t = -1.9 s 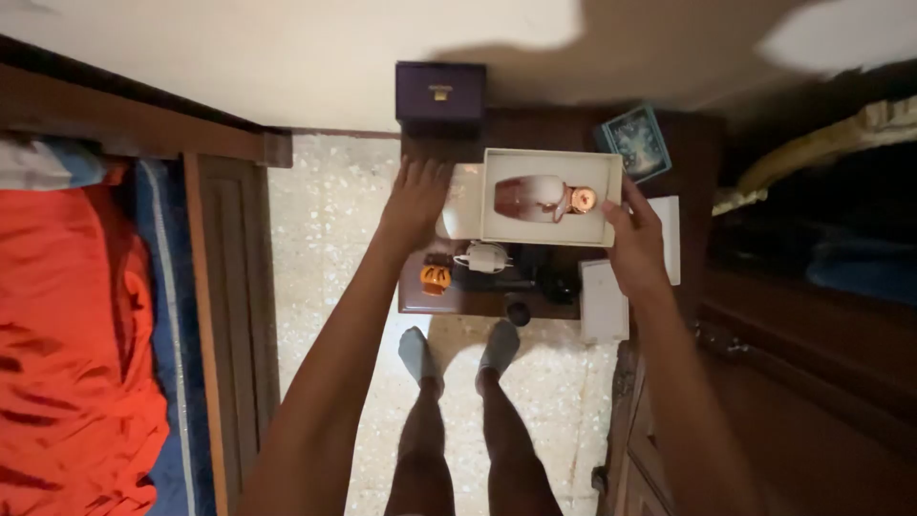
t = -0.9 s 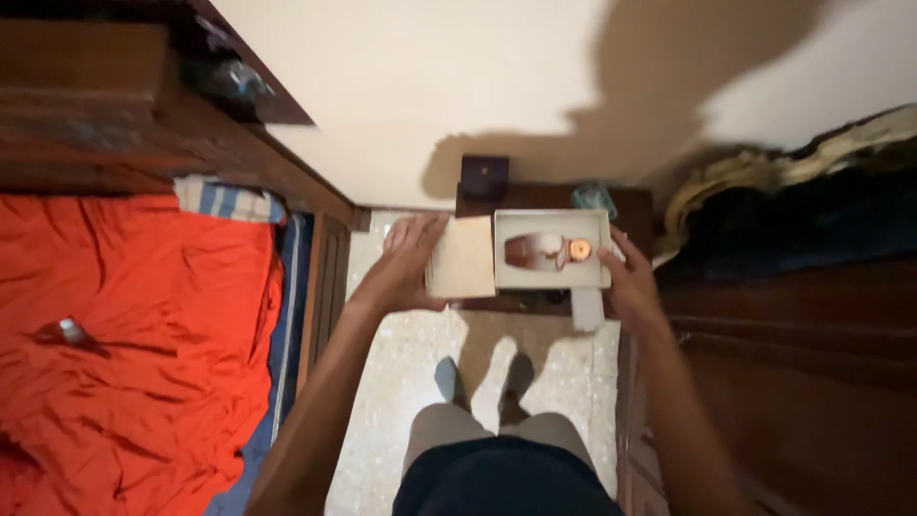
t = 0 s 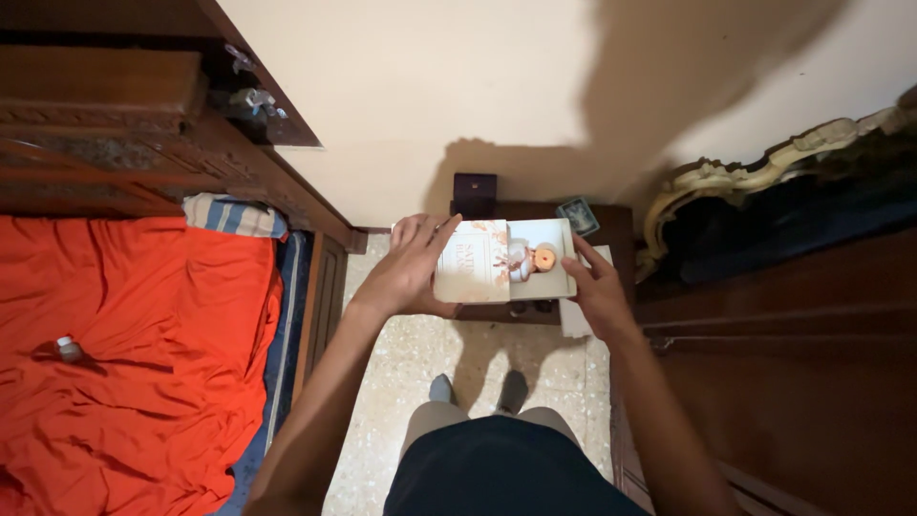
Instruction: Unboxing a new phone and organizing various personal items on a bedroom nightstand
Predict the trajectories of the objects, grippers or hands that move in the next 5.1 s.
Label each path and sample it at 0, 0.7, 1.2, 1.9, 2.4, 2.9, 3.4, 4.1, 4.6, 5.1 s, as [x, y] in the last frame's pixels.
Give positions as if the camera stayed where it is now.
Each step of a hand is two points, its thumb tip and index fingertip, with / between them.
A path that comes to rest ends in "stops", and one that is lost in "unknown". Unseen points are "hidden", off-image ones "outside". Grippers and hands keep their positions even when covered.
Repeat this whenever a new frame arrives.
white floral Satin Blanc box sleeve: [468, 262] [470, 269] [475, 261] [486, 262] [500, 263] [508, 264] [513, 257] [524, 216] [519, 215] [504, 218]
cream box tray with pink perfume bottle: [533, 259] [538, 265] [543, 259] [546, 261] [554, 261] [551, 263] hidden hidden hidden hidden
left hand: [456, 318]/[456, 224] [455, 324]/[456, 228] [459, 320]/[459, 221] [468, 317]/[472, 219] [477, 316]/[485, 220] [489, 319]/[493, 223] [506, 316]/[488, 219] [494, 203]/[496, 159] [493, 205]/[495, 174] [481, 231]/[474, 179]
right hand: [563, 260]/[570, 234] [549, 259]/[572, 236] [517, 285]/[579, 227] [525, 286]/[568, 222] [548, 285]/[572, 230] [550, 279]/[548, 242] [536, 266]/[542, 231] [551, 212]/[558, 181] [554, 211]/[549, 179] [533, 238]/[535, 216]

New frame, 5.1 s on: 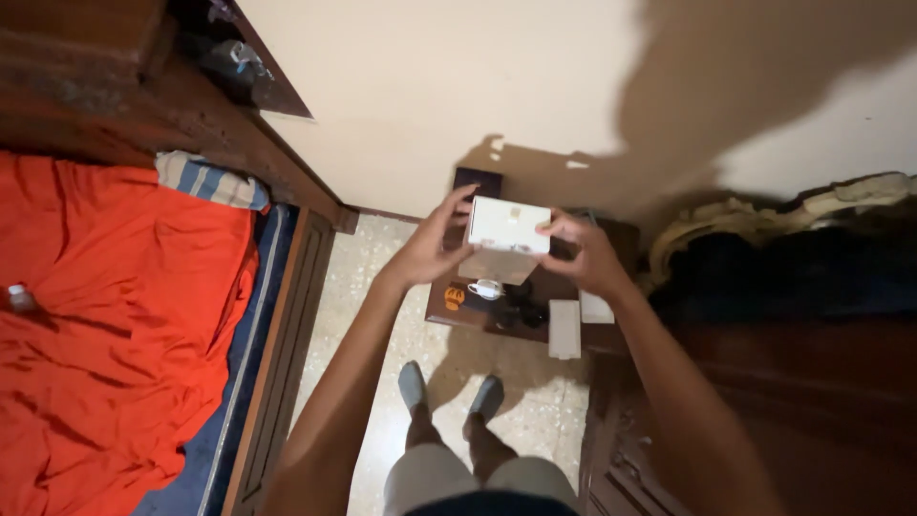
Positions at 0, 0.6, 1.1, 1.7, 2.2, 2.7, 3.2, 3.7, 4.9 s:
white floral Satin Blanc box sleeve: [506, 238] [473, 230] [470, 215] stops
left hand: [478, 248]/[478, 187] [443, 241]/[451, 202] [451, 229]/[450, 193] [450, 230]/[451, 207] [448, 227]/[451, 204] [448, 224]/[450, 201] [449, 223]/[446, 201] [443, 244]/[438, 227] [424, 390]/[413, 358]
right hand: [536, 262]/[542, 237] [486, 249]/[495, 213] [483, 230]/[491, 201] [483, 222]/[494, 218] [488, 221]/[497, 215] [489, 221]/[497, 214] [491, 220]/[500, 215] [491, 234]/[502, 226] [499, 361]/[504, 331]

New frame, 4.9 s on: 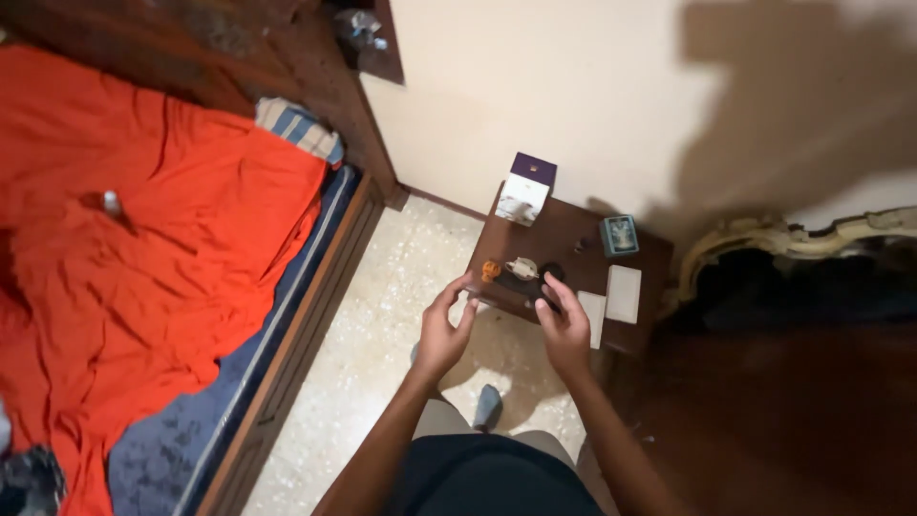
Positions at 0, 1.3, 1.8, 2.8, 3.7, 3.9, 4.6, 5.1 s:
left hand: [475, 303]/[471, 273] outside outside [7, 397]/outside [44, 218]/[41, 211] [85, 209]/[80, 201] [131, 209]/[106, 209] [137, 215]/[121, 217]
right hand: [541, 302]/[550, 277] [289, 503]/[272, 470] outside [85, 322]/[66, 298] [95, 212]/[92, 200] [125, 206]/[119, 197] [134, 210]/[143, 205] [137, 215]/[149, 212]

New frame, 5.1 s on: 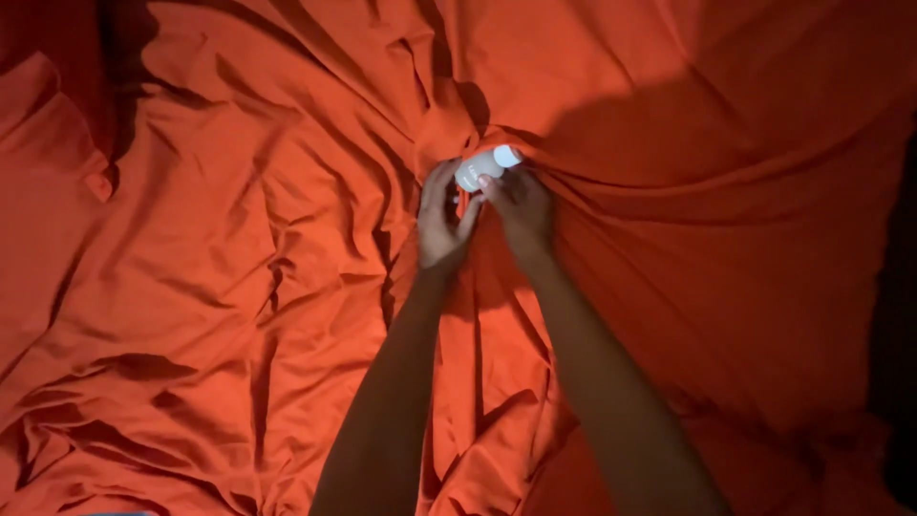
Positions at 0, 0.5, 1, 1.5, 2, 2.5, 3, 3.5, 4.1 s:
small white-capped bottle: [484, 168] [491, 187] [538, 370] outside hidden hidden hidden hidden hidden
left hand: [483, 197]/[459, 164] [482, 204]/[466, 184] [520, 387]/[503, 348] outside unknown
right hand: [478, 177]/[495, 168] [483, 187]/[500, 168] [520, 349]/[543, 307] outside unknown

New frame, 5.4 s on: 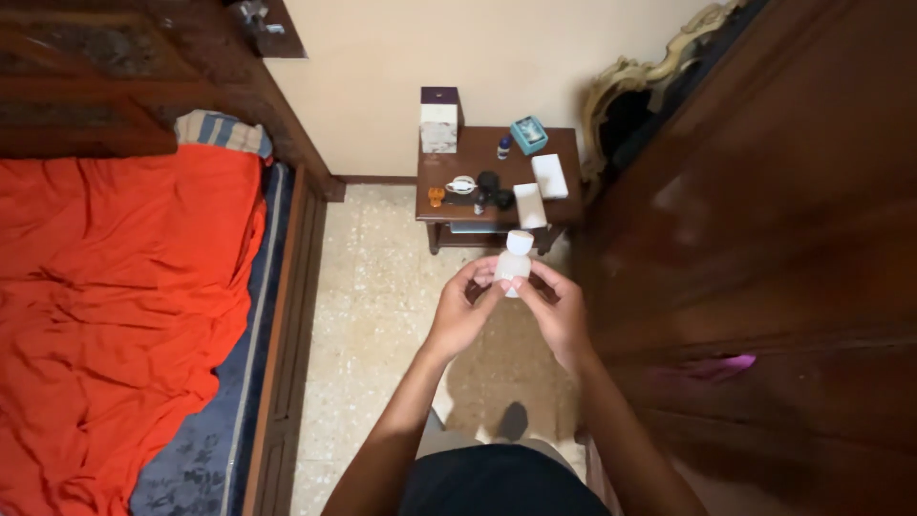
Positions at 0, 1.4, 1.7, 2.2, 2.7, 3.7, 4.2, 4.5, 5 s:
small white-capped bottle: [513, 264] [535, 141] [524, 138] [493, 142] [477, 151] stops
left hand: [513, 284]/[503, 258] [536, 150]/[528, 138] [522, 145]/[521, 122] [492, 149]/[489, 134] [473, 161]/[472, 145] [464, 149]/[462, 138] [530, 142]/[523, 138] [529, 150]/[520, 149] [531, 136]/[527, 134]
right hand: [511, 279]/[522, 260] [532, 157]/[544, 145] [525, 157]/[530, 136] [496, 152]/[496, 135] [478, 154]/[479, 143] [494, 161]/[493, 147] [540, 148]/[546, 141] stops

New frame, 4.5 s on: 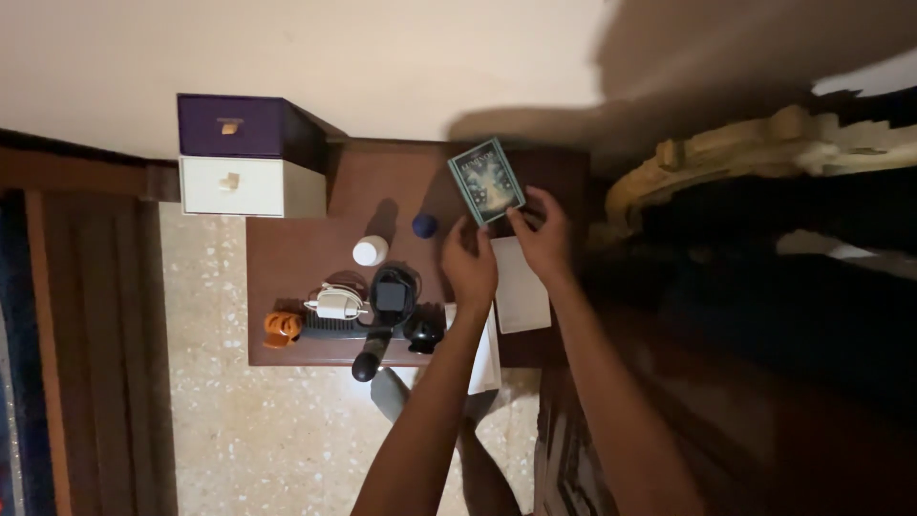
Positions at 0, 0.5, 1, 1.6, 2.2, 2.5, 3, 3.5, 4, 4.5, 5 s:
teal Luminos box: [487, 182] [499, 189] [468, 327] hidden hidden hidden hidden hidden outside outside outside
left hand: [483, 229]/[465, 218] [482, 231]/[474, 217] [436, 381]/[412, 346] outside unknown
right hand: [507, 209]/[526, 188] [521, 219]/[532, 209] [507, 375]/[534, 355] unknown

